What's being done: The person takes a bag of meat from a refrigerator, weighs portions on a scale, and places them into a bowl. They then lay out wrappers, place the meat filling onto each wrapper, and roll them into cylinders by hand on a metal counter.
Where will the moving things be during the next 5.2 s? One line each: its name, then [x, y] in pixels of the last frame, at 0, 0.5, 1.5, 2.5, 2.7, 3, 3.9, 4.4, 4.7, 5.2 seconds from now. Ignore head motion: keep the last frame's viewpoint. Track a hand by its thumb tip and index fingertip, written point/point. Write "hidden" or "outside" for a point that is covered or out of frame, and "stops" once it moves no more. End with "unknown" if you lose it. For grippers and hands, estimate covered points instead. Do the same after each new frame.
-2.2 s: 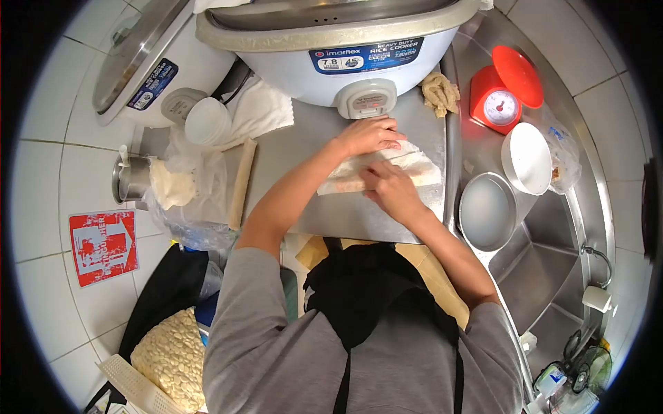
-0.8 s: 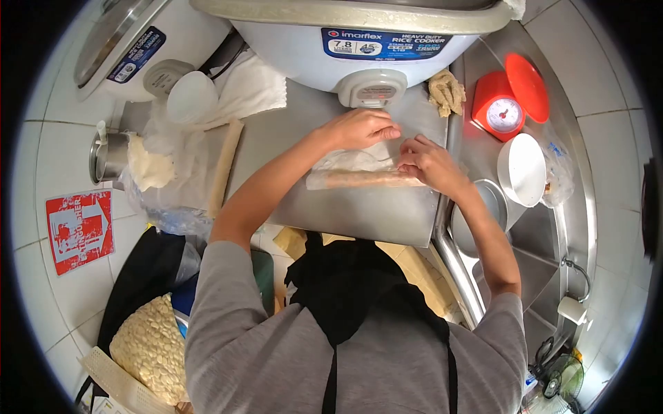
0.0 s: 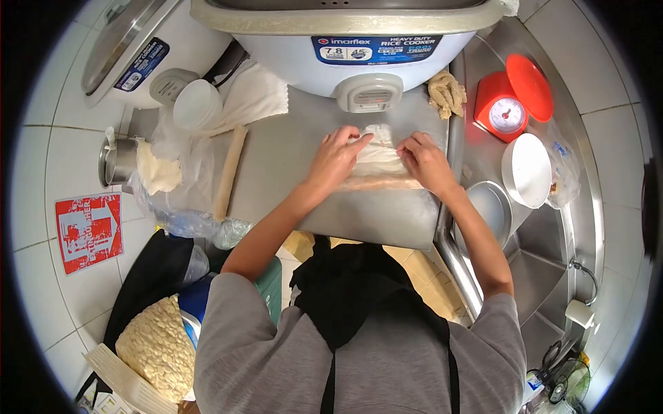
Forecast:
meat-filled spring roll wrapper: [376, 177] [379, 181] [371, 182] [373, 180] [370, 179] [369, 182] [374, 186] stops
left hand: [357, 148]/[374, 132] [384, 157]/[394, 157] [381, 145]/[396, 148] [375, 148]/[396, 150] [377, 143]/[398, 146] [375, 143]/[397, 146] [326, 199]/[330, 186] [334, 200]/[327, 185] [357, 203]/[351, 186] [363, 205]/[358, 190]
right hand: [405, 150]/[404, 147] [403, 189]/[400, 171] [379, 196]/[377, 177] [343, 191]/[338, 174] [341, 192]/[337, 175] [338, 196]/[336, 178] [343, 197]/[341, 183] [350, 198]/[351, 184] [367, 201]/[366, 187] [388, 183]/[387, 175]

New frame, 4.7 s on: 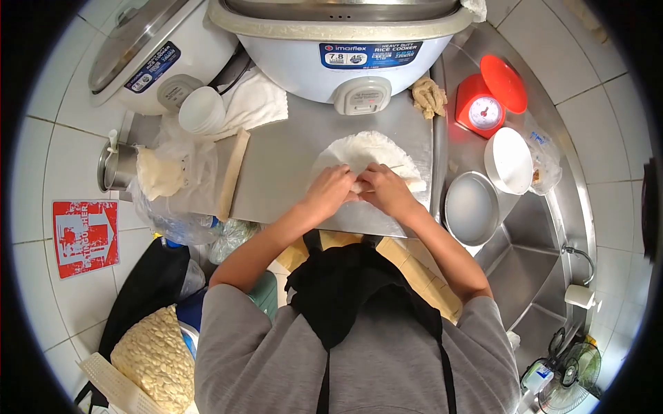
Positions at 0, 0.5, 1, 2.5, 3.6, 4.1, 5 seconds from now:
meat-filled spring roll wrapper: [367, 182] [367, 184] [368, 181] [368, 188] [367, 194] [366, 196] [363, 198]
left hand: [355, 197]/[349, 181] [360, 199]/[355, 184] [378, 194]/[371, 181] [375, 201]/[371, 189] [363, 207]/[358, 192] [355, 209]/[354, 194] [334, 217]/[335, 199]
right hand: [364, 194]/[363, 181] [382, 176]/[381, 170] [373, 150]/[374, 147] [409, 192]/[406, 180] [380, 207]/[381, 194] [364, 208]/[365, 197] [349, 212]/[343, 198]

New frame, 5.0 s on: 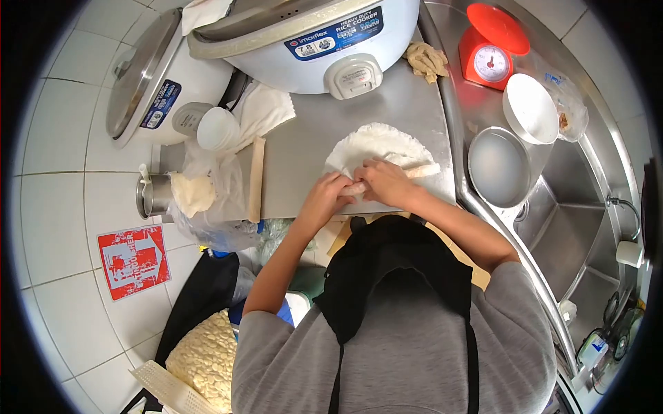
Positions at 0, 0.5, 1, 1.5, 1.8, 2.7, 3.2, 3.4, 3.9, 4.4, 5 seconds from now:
left hand: [354, 200]/[350, 182] [355, 199]/[350, 184] [347, 198]/[341, 185] [365, 164]/[363, 158] [366, 171]/[363, 165] [381, 191]/[379, 178] [355, 201]/[347, 189] [355, 179]/[348, 170] [361, 169]/[356, 166] [376, 193]/[377, 176] [365, 166]/[364, 159]
right hand: [369, 192]/[360, 179] [374, 188]/[372, 176] [412, 184]/[411, 172] [412, 183]/[411, 172] [412, 185]/[412, 173] [398, 186]/[397, 174] [395, 190]/[393, 176] [395, 191]/[391, 176] [390, 190]/[390, 178] [388, 185]/[387, 172] [396, 186]/[383, 173]

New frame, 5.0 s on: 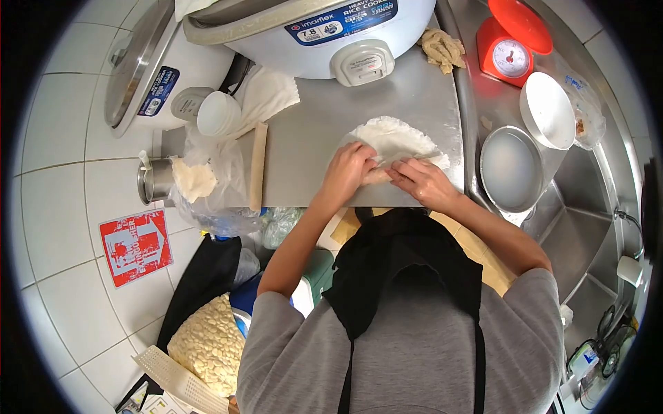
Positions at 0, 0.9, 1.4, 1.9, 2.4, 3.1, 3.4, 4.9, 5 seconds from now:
meat-filled spring roll wrapper: [385, 170] [383, 162] [381, 156] [380, 152] [383, 169] stops
left hand: [372, 159]/[371, 151] [377, 176]/[379, 156] [374, 168]/[377, 144] [375, 161]/[379, 140] [381, 177]/[384, 157] [377, 178]/[382, 161] [374, 180]/[380, 164] [377, 182]/[383, 164] [378, 180]/[385, 162]
right hand: [403, 182]/[390, 168] [396, 170]/[388, 156] [394, 165]/[386, 150] [398, 161]/[387, 145] [412, 176]/[409, 161] [441, 177]/[431, 164] [413, 166]/[395, 143] [396, 182]/[391, 165] [395, 180]/[391, 161]

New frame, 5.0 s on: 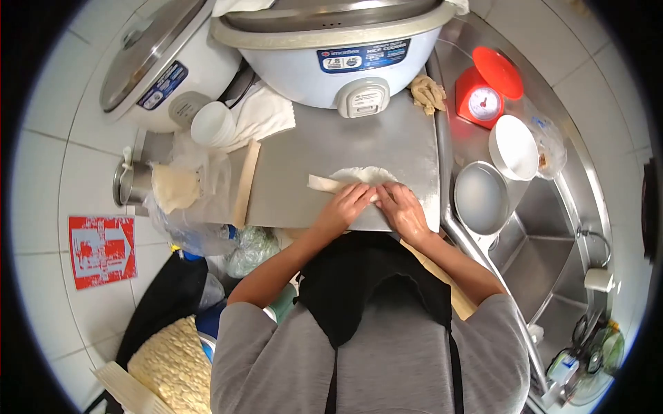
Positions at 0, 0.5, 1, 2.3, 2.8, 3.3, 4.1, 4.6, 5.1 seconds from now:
meat-filled spring roll wrapper: [369, 194] [370, 185] [372, 174] [377, 183] [378, 182] [375, 212] [317, 217] [341, 229] [346, 244]
left hand: [366, 204]/[373, 188] [368, 195]/[376, 175] [375, 185]/[379, 159] [339, 190]/[343, 171] [400, 194]/[397, 168] [390, 230]/[374, 194] [356, 234]/[330, 209] [343, 250]/[353, 224] [347, 256]/[359, 237]
right hand: [381, 205]/[379, 187] [383, 198]/[380, 179] [384, 182]/[382, 166] [356, 200]/[354, 175] [465, 220]/[474, 214] [419, 221]/[417, 207] [352, 225]/[346, 214] [356, 223]/[353, 219] [376, 243]/[361, 245]

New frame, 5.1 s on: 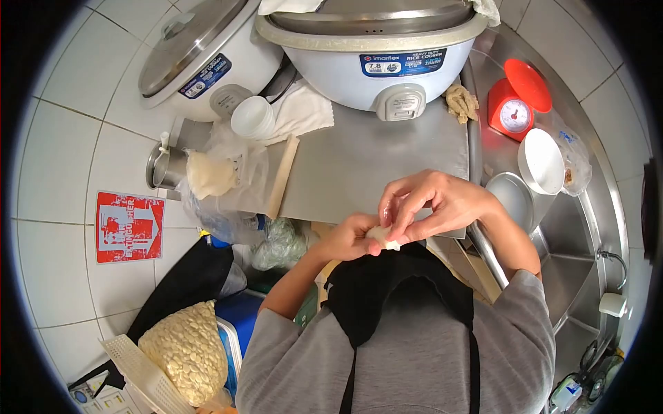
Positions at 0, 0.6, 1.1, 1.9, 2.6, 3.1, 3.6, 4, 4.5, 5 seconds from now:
meat-filled spring roll wrapper: [378, 237] [370, 222] [360, 221] [355, 200] [383, 189] [376, 177] [409, 205] stops
left hand: [378, 248]/[390, 234] [381, 226]/[382, 229] [316, 191]/[368, 232] [308, 184]/[356, 192] [397, 209]/[385, 181] [405, 190]/[398, 178] [427, 217]/[414, 199] [426, 209]/[416, 198] [429, 211]/[418, 197] [428, 214]/[414, 195]
right hand: [407, 237]/[394, 236] [379, 213]/[377, 208] [373, 194]/[365, 187] [371, 201]/[355, 179] [408, 194]/[396, 176] [495, 224]/[502, 223] [487, 229]/[492, 223] [434, 231]/[436, 220] [440, 225]/[433, 210] [427, 214]/[427, 197]

